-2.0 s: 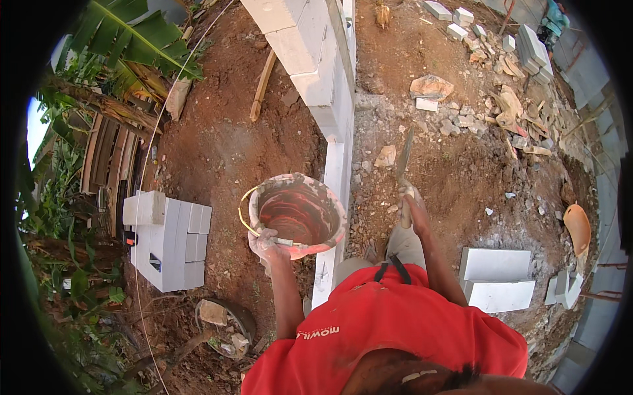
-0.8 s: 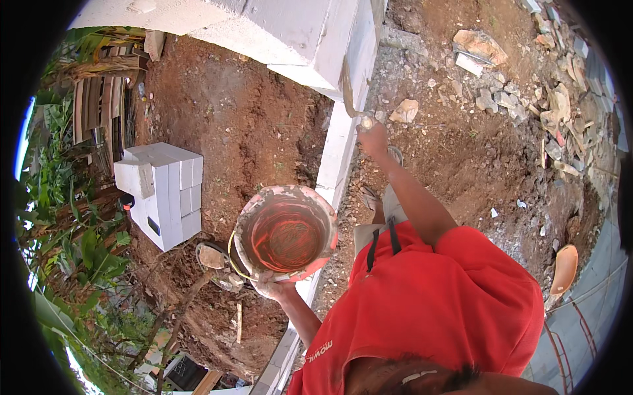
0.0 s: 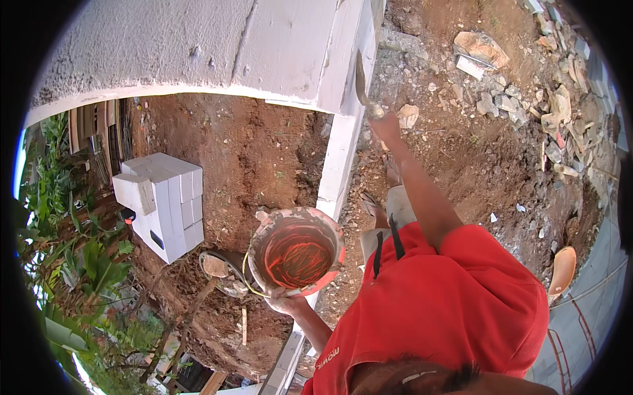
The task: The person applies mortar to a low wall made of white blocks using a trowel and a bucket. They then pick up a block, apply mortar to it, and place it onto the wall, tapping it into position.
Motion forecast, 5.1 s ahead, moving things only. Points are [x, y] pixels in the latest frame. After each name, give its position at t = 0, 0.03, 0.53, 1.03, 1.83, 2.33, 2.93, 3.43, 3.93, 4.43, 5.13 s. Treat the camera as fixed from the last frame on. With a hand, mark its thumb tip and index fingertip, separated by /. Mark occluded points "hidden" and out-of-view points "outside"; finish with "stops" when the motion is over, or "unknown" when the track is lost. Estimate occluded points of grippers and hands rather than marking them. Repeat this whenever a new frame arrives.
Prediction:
mortar-stained empty red bucket: [296, 253] [295, 250] [295, 236] [293, 231] [298, 231] [300, 229] [301, 223] [301, 221] [300, 224] [300, 218] [302, 215]
pointed trowel with wooden handle: [363, 91] [364, 91] [340, 107] [336, 103] [367, 17] [361, 2] outside outside outside outside outside
left hand: [278, 289]/[268, 282] [277, 288]/[268, 281] [262, 279]/[272, 270] [260, 280]/[269, 264] [268, 279]/[281, 267] [281, 265]/[280, 264] [279, 258]/[285, 256] [286, 255]/[288, 254] [284, 258]/[287, 256] [281, 248]/[282, 247] [283, 244]/[282, 245]
right hand: [367, 118]/[377, 112] [370, 118]/[379, 113] [356, 125]/[363, 115] [362, 115]/[368, 103] [379, 51]/[386, 44] [369, 45]/[374, 34] [368, 14]/[373, 0] outside outside [400, 15]/[402, 10] [383, 11]/[386, 9]

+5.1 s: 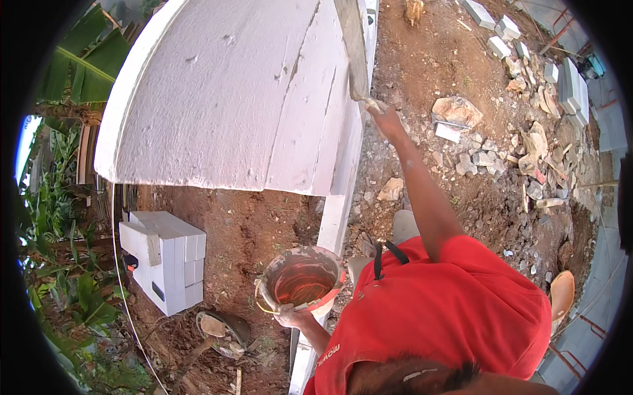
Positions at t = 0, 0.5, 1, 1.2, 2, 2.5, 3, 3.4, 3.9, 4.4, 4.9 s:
mortar-stained empty red bucket: [303, 281] [316, 288] [326, 280] [319, 275] [310, 281] [309, 276] [305, 275] [308, 278] [308, 281] [309, 284] [307, 286]
pointed trowel with wooden handle: [356, 85] [348, 104] [352, 119] [344, 108] [352, 117] [350, 121] [346, 141] [334, 137] [330, 159] [338, 113] [336, 96]
left hand: [285, 306]/[284, 307] [306, 322]/[302, 324] [313, 312]/[308, 315] [305, 308]/[299, 309] [292, 308]/[290, 311] [293, 305]/[288, 305] [288, 307]/[283, 304] [292, 307]/[281, 303] [293, 310]/[283, 305] [292, 318]/[284, 315] [292, 319]/[283, 316]
right hand: [365, 105]/[367, 101] [354, 122]/[360, 124] [356, 135]/[361, 141] [350, 127]/[358, 131] [354, 133]/[360, 143] [351, 137]/[358, 149] [346, 158]/[349, 167] [338, 162]/[345, 160] [336, 183]/[342, 179] [342, 138]/[350, 137] [346, 123]/[354, 121]

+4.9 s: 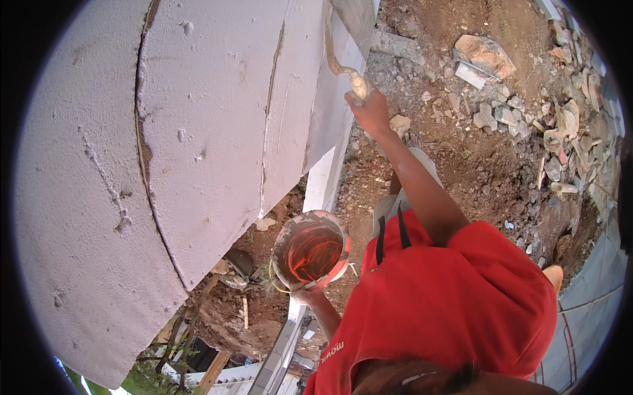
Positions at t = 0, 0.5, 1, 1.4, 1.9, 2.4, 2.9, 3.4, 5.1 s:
mortar-stained empty red bucket: [312, 251] [317, 255] [316, 265] [323, 267] [332, 264] [365, 232] [379, 232] [372, 249] [376, 301]
pointed trowel with wooden handle: [333, 57] [373, 68] [359, 62] [357, 61] [355, 82] [382, 124] [359, 127] [315, 207] [306, 294]
left hand: [299, 284]/[292, 278] [303, 288]/[301, 289] [301, 291]/[298, 291] [309, 294]/[303, 291] [317, 294]/[312, 291] [338, 280]/[333, 285] [354, 287]/[351, 290] [356, 303]/[360, 307] [361, 335]/[364, 336]
right hand: [347, 96]/[357, 90] [376, 90]/[382, 91] [363, 76]/[367, 83] [363, 79]/[369, 90] [365, 90]/[368, 102] [369, 116]/[369, 121] [358, 139]/[361, 133] [330, 193]/[324, 191] [305, 288]/[305, 286]

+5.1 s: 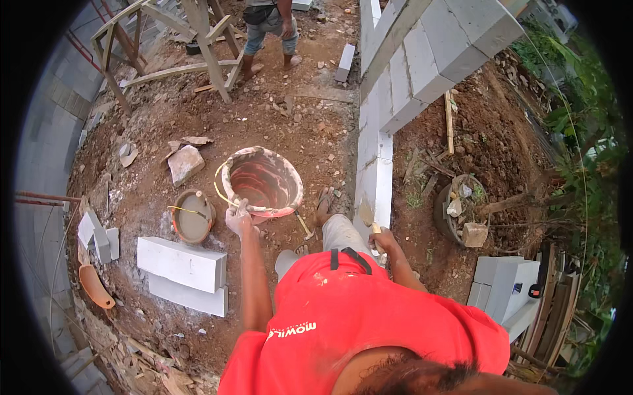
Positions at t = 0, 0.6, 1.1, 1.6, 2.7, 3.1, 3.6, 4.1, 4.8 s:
mortar-stained empty red bucket: [261, 184] [274, 152] [286, 82] [258, 76] stops
pointed trowel with wooden handle: [368, 216] [354, 132] [350, 117] [322, 117] [312, 99] [334, 87] [342, 83] [345, 81] [327, 46]
orange bucket full of mortar: [193, 216] [193, 216] [193, 216] [193, 216] [197, 201] [238, 137] [291, 58] [313, 41] [320, 40]
mortar-coated trowel with wooden handle: [201, 197] [201, 197] [201, 197] [201, 197] [211, 187] [252, 122] [307, 51] [323, 40] [328, 40]
left hand: [243, 207]/[237, 213] [269, 129]/[267, 130] [267, 68]/[265, 67] [194, 184]/[191, 188] [193, 208]/[196, 207] [222, 136]/[227, 137] [283, 54]/[285, 56] [316, 38]/[313, 43] [320, 37]/[316, 39]
right hand: [369, 241]/[371, 238] [366, 145]/[366, 146] [364, 127]/[365, 127] [340, 119]/[341, 120] [325, 98]/[329, 101] [339, 93]/[344, 99] [342, 85]/[349, 96] [336, 80]/[339, 86] [319, 41]/[321, 44]

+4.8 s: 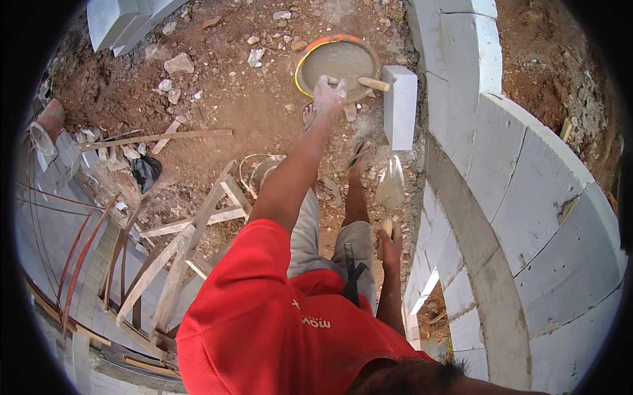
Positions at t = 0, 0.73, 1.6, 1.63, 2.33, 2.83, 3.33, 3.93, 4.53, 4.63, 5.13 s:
pointed trowel with wooden handle: [391, 193] [410, 159] [362, 76] [360, 77] [370, 78] [356, 66] [342, 95] [356, 107] hidden hidden hidden
mortar-coated trowel with wooden handle: [366, 82] [346, 102] [325, 109] [323, 109] [329, 114] [267, 198] [269, 156] stops
left hand: [341, 79]/[330, 80] [353, 117]/[343, 117] [320, 126]/[312, 125] [317, 126]/[311, 127] [296, 147]/[309, 154] [269, 203]/[260, 211] [307, 254]/[305, 250] [278, 220]/[276, 215] [230, 84]/[232, 87] [232, 67]/[234, 70] [245, 108]/[244, 111]
right hand: [380, 229]/[384, 227] [404, 194]/[411, 187] [364, 108]/[375, 101] [365, 108]/[376, 101] [369, 103]/[378, 98] [372, 81]/[381, 82] [346, 102]/[357, 102] [374, 132]/[375, 137] unknown

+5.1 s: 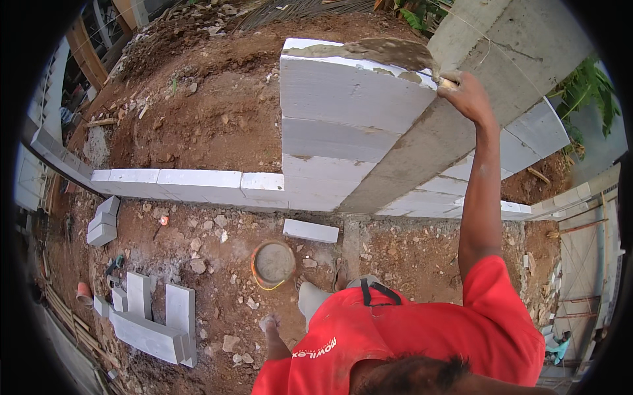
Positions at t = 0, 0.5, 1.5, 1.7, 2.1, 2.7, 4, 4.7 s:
pointed trowel with wooden handle: [401, 55] [420, 60] [315, 232] [301, 247] [289, 252] [279, 236] [401, 100] [301, 267]
left hand: [270, 311]/[272, 312] [256, 287]/[257, 288] [242, 323]/[243, 329] [290, 372]/[293, 378] [366, 371]/[372, 372] [274, 330]/[277, 333] [295, 94]/[279, 85] [280, 293]/[279, 303]
right hand: [439, 87]/[439, 73] [439, 105]/[444, 97] [325, 246]/[331, 242] [305, 251]/[311, 247] [286, 260]/[289, 256] [304, 224]/[302, 223] [416, 145]/[425, 134] [306, 268]/[310, 266]

